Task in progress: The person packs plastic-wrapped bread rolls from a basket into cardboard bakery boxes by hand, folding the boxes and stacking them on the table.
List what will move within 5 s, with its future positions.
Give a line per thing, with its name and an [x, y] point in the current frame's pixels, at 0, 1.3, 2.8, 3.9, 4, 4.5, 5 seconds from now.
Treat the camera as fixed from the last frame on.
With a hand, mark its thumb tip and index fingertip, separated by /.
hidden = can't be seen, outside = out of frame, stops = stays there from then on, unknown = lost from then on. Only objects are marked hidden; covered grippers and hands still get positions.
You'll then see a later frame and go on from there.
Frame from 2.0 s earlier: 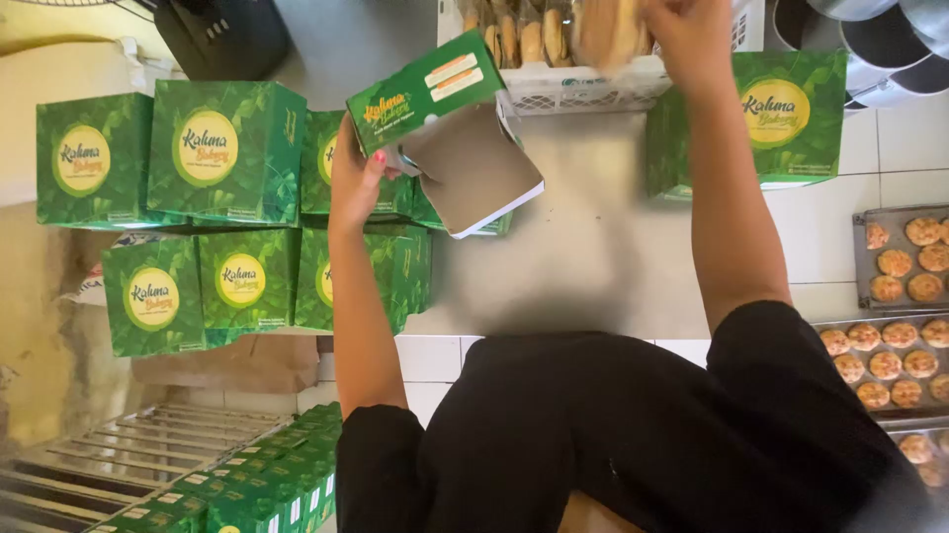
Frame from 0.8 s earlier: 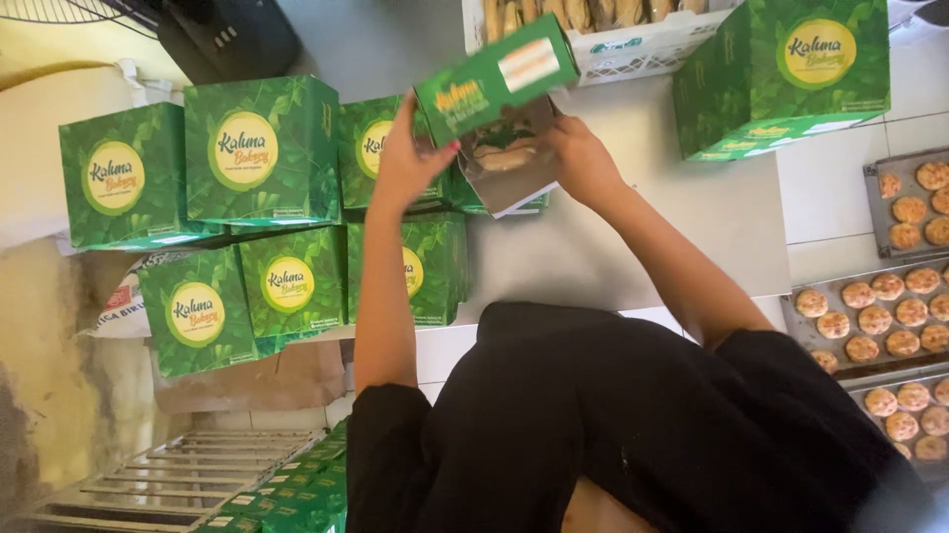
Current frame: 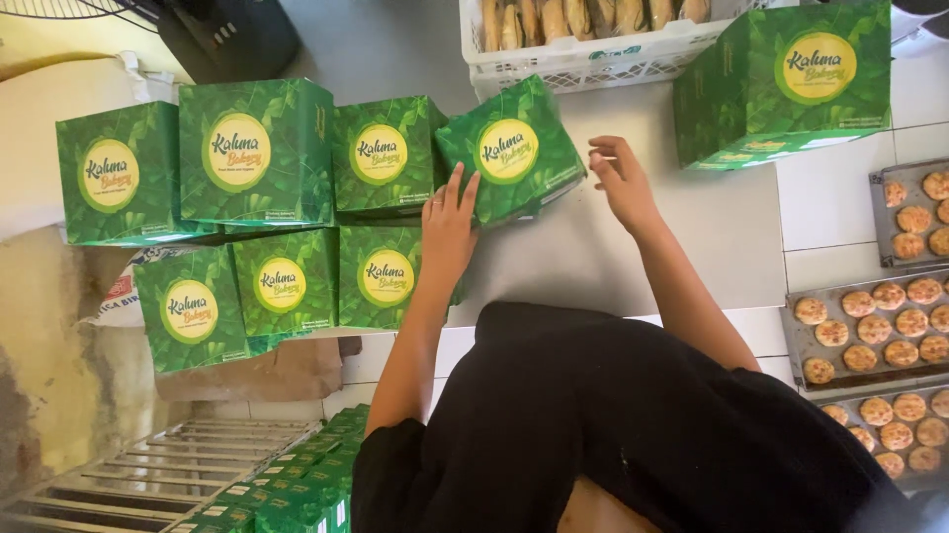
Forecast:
green cardboard bakery box: [509, 152] [506, 143] [503, 128] stops
green cardboard bakery box: [811, 74] [798, 80] [592, 156] [407, 137] [401, 138] [398, 125] [408, 123]
plastic-wrapped bread roll: hidden hidden hidden [617, 8] [614, 2] [581, 15] [448, 165]
left hand: [466, 228]/[474, 174] [482, 192]/[459, 174] [557, 241]/[527, 180] [356, 233]/[301, 196] [353, 237]/[298, 200] [355, 210]/[302, 177] [344, 179]/[300, 140]
right hand: [595, 159]/[593, 144] [854, 116]/[855, 126] [608, 208]/[668, 132] [576, 40]/[591, 38] [593, 23]/[594, 17] outside [479, 137]/[465, 126]

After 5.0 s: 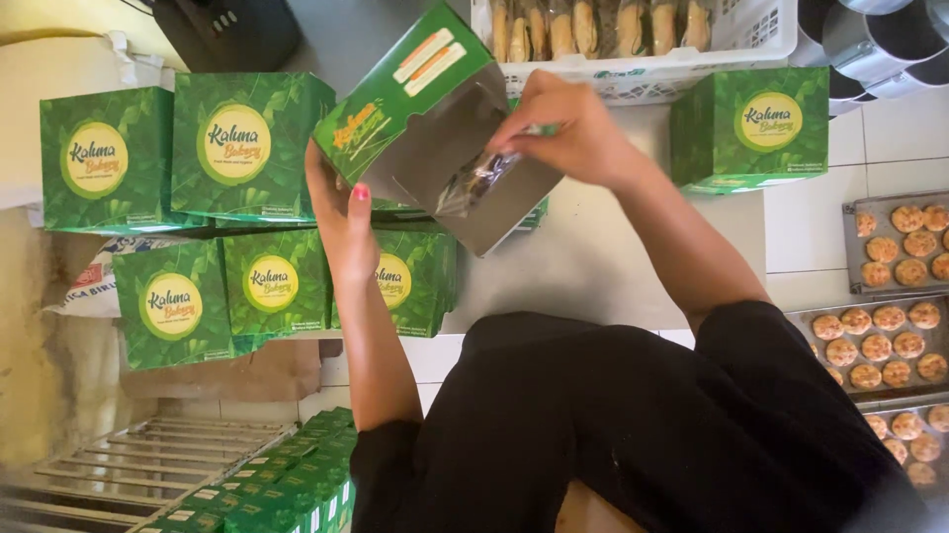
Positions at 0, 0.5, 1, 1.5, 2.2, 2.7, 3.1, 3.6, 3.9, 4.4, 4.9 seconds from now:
green cardboard bakery box: [437, 133] [432, 134] [459, 139] [452, 139] [492, 168] [495, 171] [492, 168] [449, 170] [400, 162] [374, 157] [361, 168]
left hand: [362, 186]/[311, 136] [371, 193]/[326, 128] [424, 211]/[359, 157] [401, 230]/[367, 168] [468, 252]/[439, 202] [452, 243]/[429, 209] [469, 231]/[430, 202] [393, 224]/[375, 193] [348, 207]/[325, 175] [399, 205]/[353, 166] [418, 212]/[368, 182]
right hand: [508, 151]/[496, 139] [526, 186]/[520, 180] [529, 158]/[539, 135] [536, 96]/[536, 88] [550, 133]/[556, 118] [570, 144]/[557, 118] [552, 164]/[548, 127] [506, 227]/[518, 169] [452, 231]/[466, 174] [518, 263]/[512, 248] [699, 257]/[693, 246]

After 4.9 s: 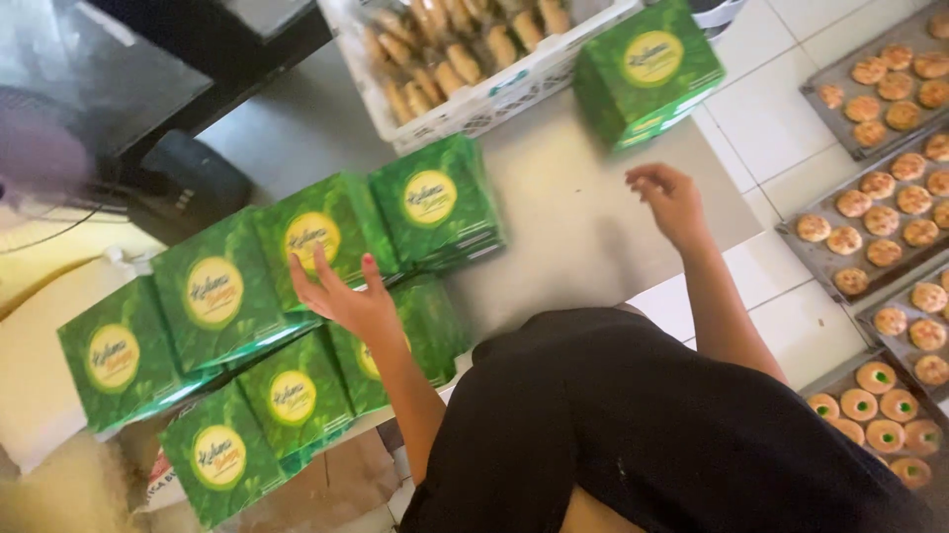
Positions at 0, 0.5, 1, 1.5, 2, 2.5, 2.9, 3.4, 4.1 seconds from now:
green cardboard bakery box: [316, 241] [325, 208] stops
green cardboard bakery box: [652, 64] [652, 64] [662, 44] [664, 42] [677, 53] [636, 154] [574, 229] [537, 293] [508, 299]
left hand: [367, 251]/[316, 244] [553, 182]/[515, 158] [613, 161]/[587, 148] [659, 122]/[614, 88] [670, 140]/[650, 65] [622, 191]/[571, 146] [543, 244]/[510, 215] [489, 274]/[480, 256] [453, 292]/[449, 267]
right hand: [638, 184]/[629, 178] [737, 113]/[732, 101] [718, 45]/[723, 32] [698, 49]/[708, 24] [746, 32]/[715, 34] [673, 137]/[684, 102] [596, 204]/[595, 162] [545, 287]/[525, 264] [523, 312]/[503, 294]

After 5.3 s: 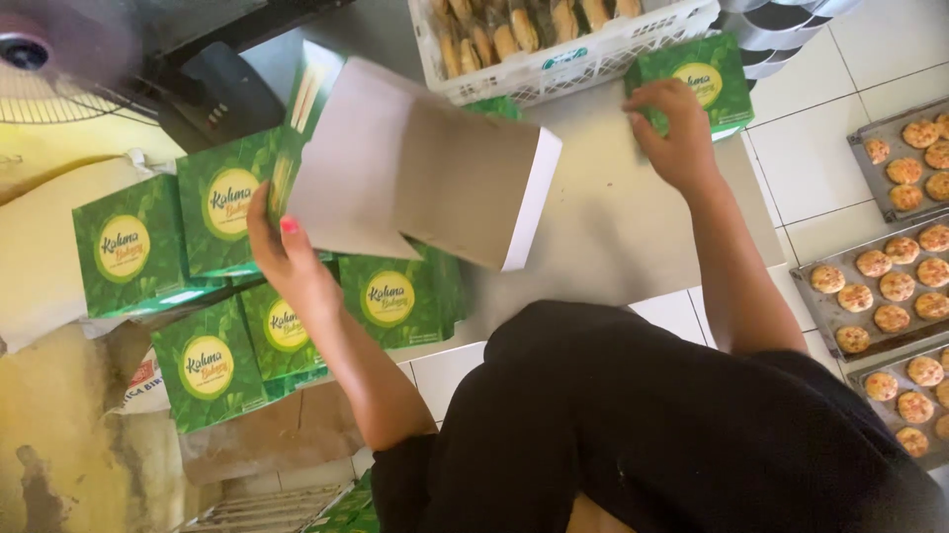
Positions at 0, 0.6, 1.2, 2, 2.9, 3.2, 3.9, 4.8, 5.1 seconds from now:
green cardboard bakery box: [408, 163] [470, 131] [514, 92] [487, 128] [441, 74] [437, 71] [424, 100] [474, 136] [475, 140]
plastic-wrapped bread roll: outside outside outside outside [527, 94] [454, 115] [461, 143] hidden hidden
left hand: [288, 214]/[265, 183] [354, 213]/[319, 184] [404, 179]/[360, 171] [388, 214]/[340, 205] [374, 78]/[338, 26] [382, 81]/[351, 13] [378, 114]/[348, 32] [451, 211]/[422, 140] [469, 230]/[471, 186]
right hand: [635, 118]/[631, 107] [628, 1]/[627, 1] [597, 34]/[629, 15] outside [538, 63]/[536, 72] [493, 130]/[500, 120] [523, 149]/[521, 101] [561, 151]/[566, 151] [592, 180]/[593, 182]

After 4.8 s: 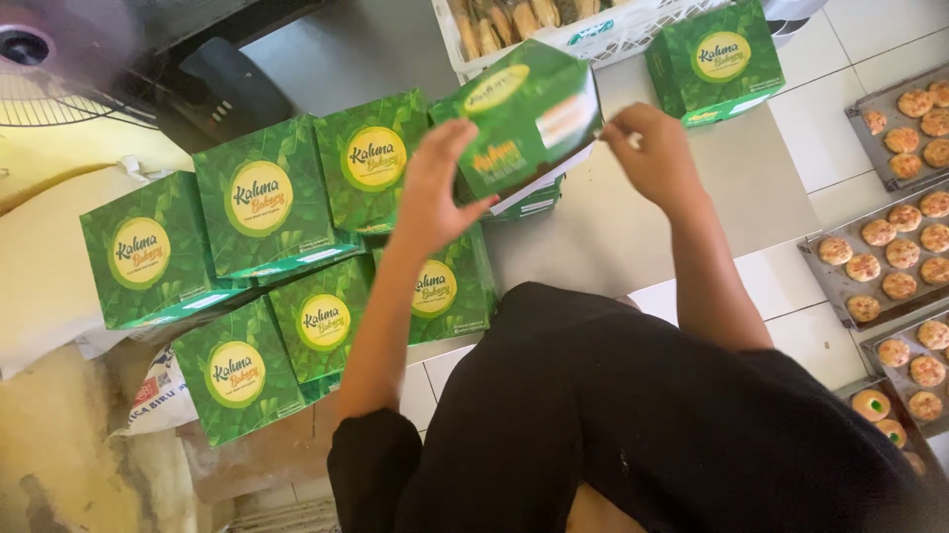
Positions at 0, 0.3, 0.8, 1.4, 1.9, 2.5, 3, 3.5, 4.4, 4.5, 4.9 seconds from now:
green cardboard bakery box: [519, 121] [515, 127] [508, 124] [494, 118] stops
green cardboard bakery box: [718, 61] [718, 61] [718, 61] [718, 61] [718, 61] [697, 64] [711, 52] [742, 112] [723, 132] [720, 134] [714, 133]
left hand: [496, 201]/[471, 126] [504, 222]/[513, 175] [493, 204]/[503, 167] [506, 197]/[467, 146] [509, 155]/[474, 145] [508, 150]/[472, 142] [509, 147]/[478, 132] [727, 190]/[748, 117] [701, 182]/[654, 147] [697, 186]/[649, 151] [689, 184]/[645, 152]
right hand: [605, 134]/[608, 135] [629, 164]/[628, 168] [591, 176]/[599, 141] [651, 131]/[650, 102] [750, 81]/[780, 59] [738, 76]/[723, 89] [755, 72]/[733, 88] [759, 103]/[745, 130] [699, 156]/[722, 99] stops

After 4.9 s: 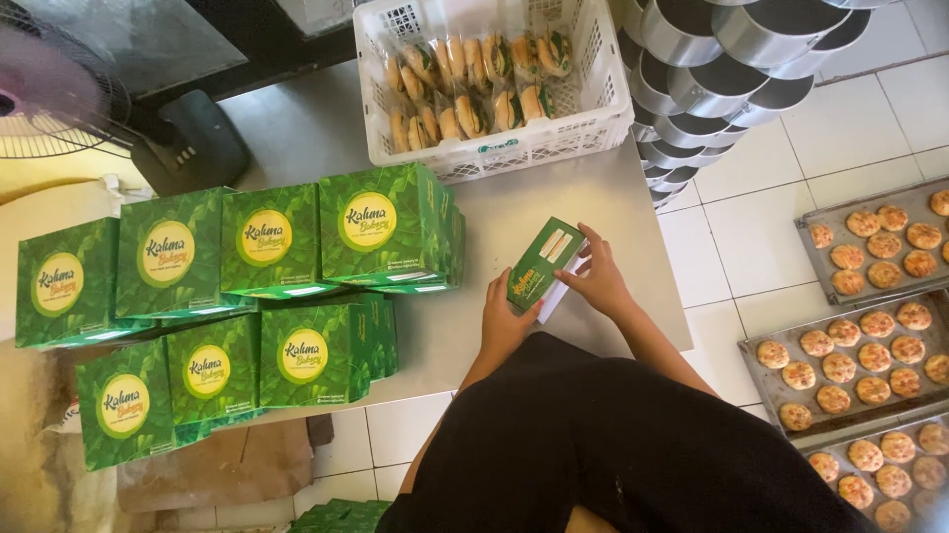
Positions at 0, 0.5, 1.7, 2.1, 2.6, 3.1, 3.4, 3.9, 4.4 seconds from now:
green cardboard bakery box: [547, 266] [550, 268] [546, 250] [541, 244] [531, 236] [521, 236] [530, 238] [536, 246] [542, 242]
plastic-wrapped bread roll: [534, 104] [534, 104] [534, 104] [534, 104] [534, 104] [532, 118] [536, 86] [610, 214] hidden
left hand: [540, 302]/[508, 267] [542, 305]/[511, 265] [516, 275]/[482, 240] [519, 273]/[482, 234] [510, 272]/[474, 235] [502, 274]/[468, 239] [509, 273]/[474, 237] [503, 263]/[467, 235] [519, 273]/[486, 235]
right hand: [557, 275]/[584, 224] [566, 283]/[597, 230] [681, 249]/[679, 218] [606, 143]/[600, 140] [492, 64]/[497, 69] [532, 130]/[528, 127] [556, 78]/[556, 67] [649, 189]/[647, 181] [521, 283]/[517, 274]

